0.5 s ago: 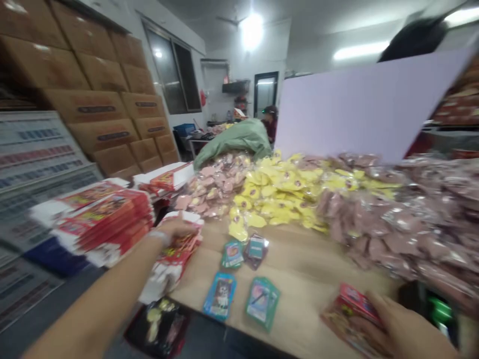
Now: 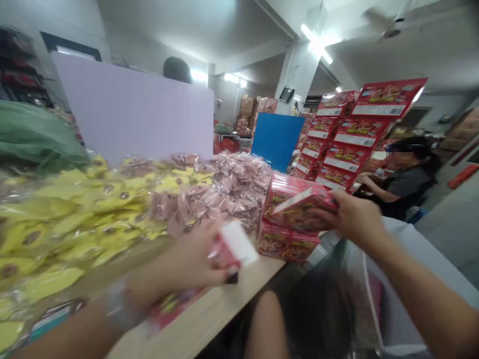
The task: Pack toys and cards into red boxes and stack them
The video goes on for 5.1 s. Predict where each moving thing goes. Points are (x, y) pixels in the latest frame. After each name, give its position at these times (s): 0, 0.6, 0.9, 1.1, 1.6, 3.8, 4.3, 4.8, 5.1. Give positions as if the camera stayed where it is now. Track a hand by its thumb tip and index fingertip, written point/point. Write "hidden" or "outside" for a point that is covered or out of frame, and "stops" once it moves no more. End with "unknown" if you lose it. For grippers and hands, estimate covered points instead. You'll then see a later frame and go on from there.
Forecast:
red printed toy box: (202, 274) (264, 217) (277, 217) (259, 278) outside (171, 307) (144, 345) (133, 299) (133, 299)
left hand: (248, 259)/(251, 209) (288, 228)/(293, 190) (291, 229)/(287, 185) (259, 288)/(237, 252) outside (169, 314)/(177, 306) outside unknown
right hand: (302, 210)/(318, 207) (311, 206)/(311, 194) (304, 202)/(310, 181) unknown

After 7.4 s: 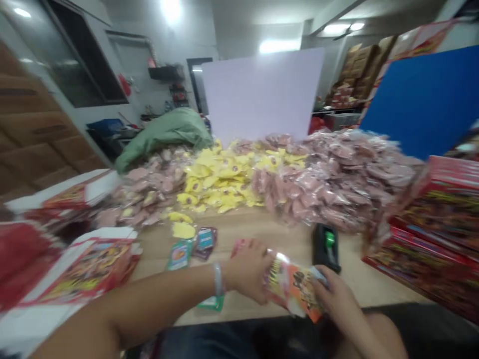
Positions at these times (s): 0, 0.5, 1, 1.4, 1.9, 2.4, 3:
red printed toy box: (271, 276) (266, 321) outside outside outside (263, 336) (294, 248)

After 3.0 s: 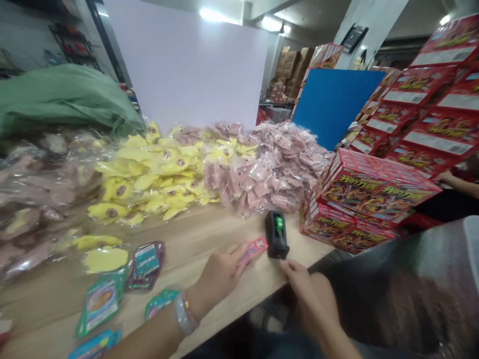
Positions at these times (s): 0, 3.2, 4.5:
red printed toy box: (251, 253) hidden (405, 203)
red printed toy box: hidden (329, 197) (284, 318)
left hand: (246, 261)/(253, 240) (359, 203)/(379, 167) (302, 336)/(266, 283)

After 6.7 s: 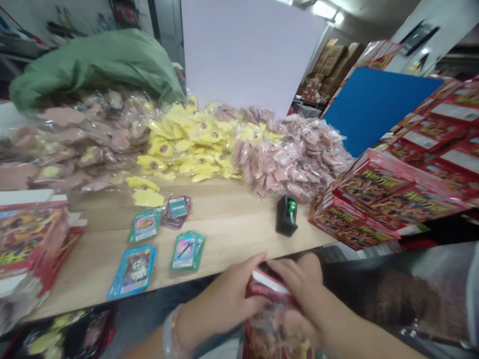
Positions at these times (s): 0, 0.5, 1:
red printed toy box: (275, 321) (256, 211) (280, 263)
left hand: (265, 305)/(270, 252) (248, 218)/(260, 206) (271, 249)/(274, 224)
right hand: (288, 311)/(273, 259) (288, 215)/(287, 220) (273, 237)/(265, 239)

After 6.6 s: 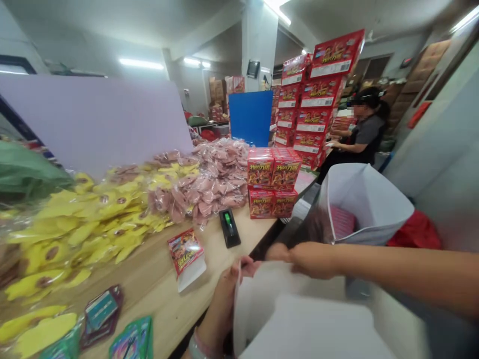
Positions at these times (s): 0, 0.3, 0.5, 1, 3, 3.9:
large red and white display carton: (307, 319) (306, 333) (308, 337) (316, 349) (303, 318) (291, 349)
left hand: (236, 262)/(255, 264) (247, 273)/(251, 292) (261, 277)/(253, 294) (266, 334)/(264, 276) (268, 308)/(261, 285) (261, 314)/(262, 295)
right hand: (297, 274)/(277, 265) (288, 315)/(269, 286) (292, 333)/(275, 301) (302, 271)/(292, 268) (317, 317)/(315, 331) (314, 328)/(318, 311)

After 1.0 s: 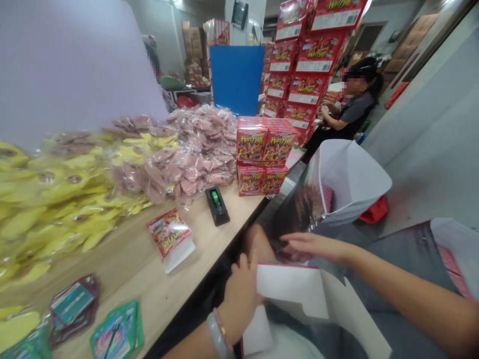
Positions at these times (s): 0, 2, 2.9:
large red and white display carton: (303, 309) (293, 286) (283, 315)
left hand: (258, 302)/(255, 252) (259, 281)/(252, 260) (255, 289)/(256, 271)
right hand: (295, 247)/(283, 243) (308, 286)/(304, 296) (302, 293)/(306, 278)

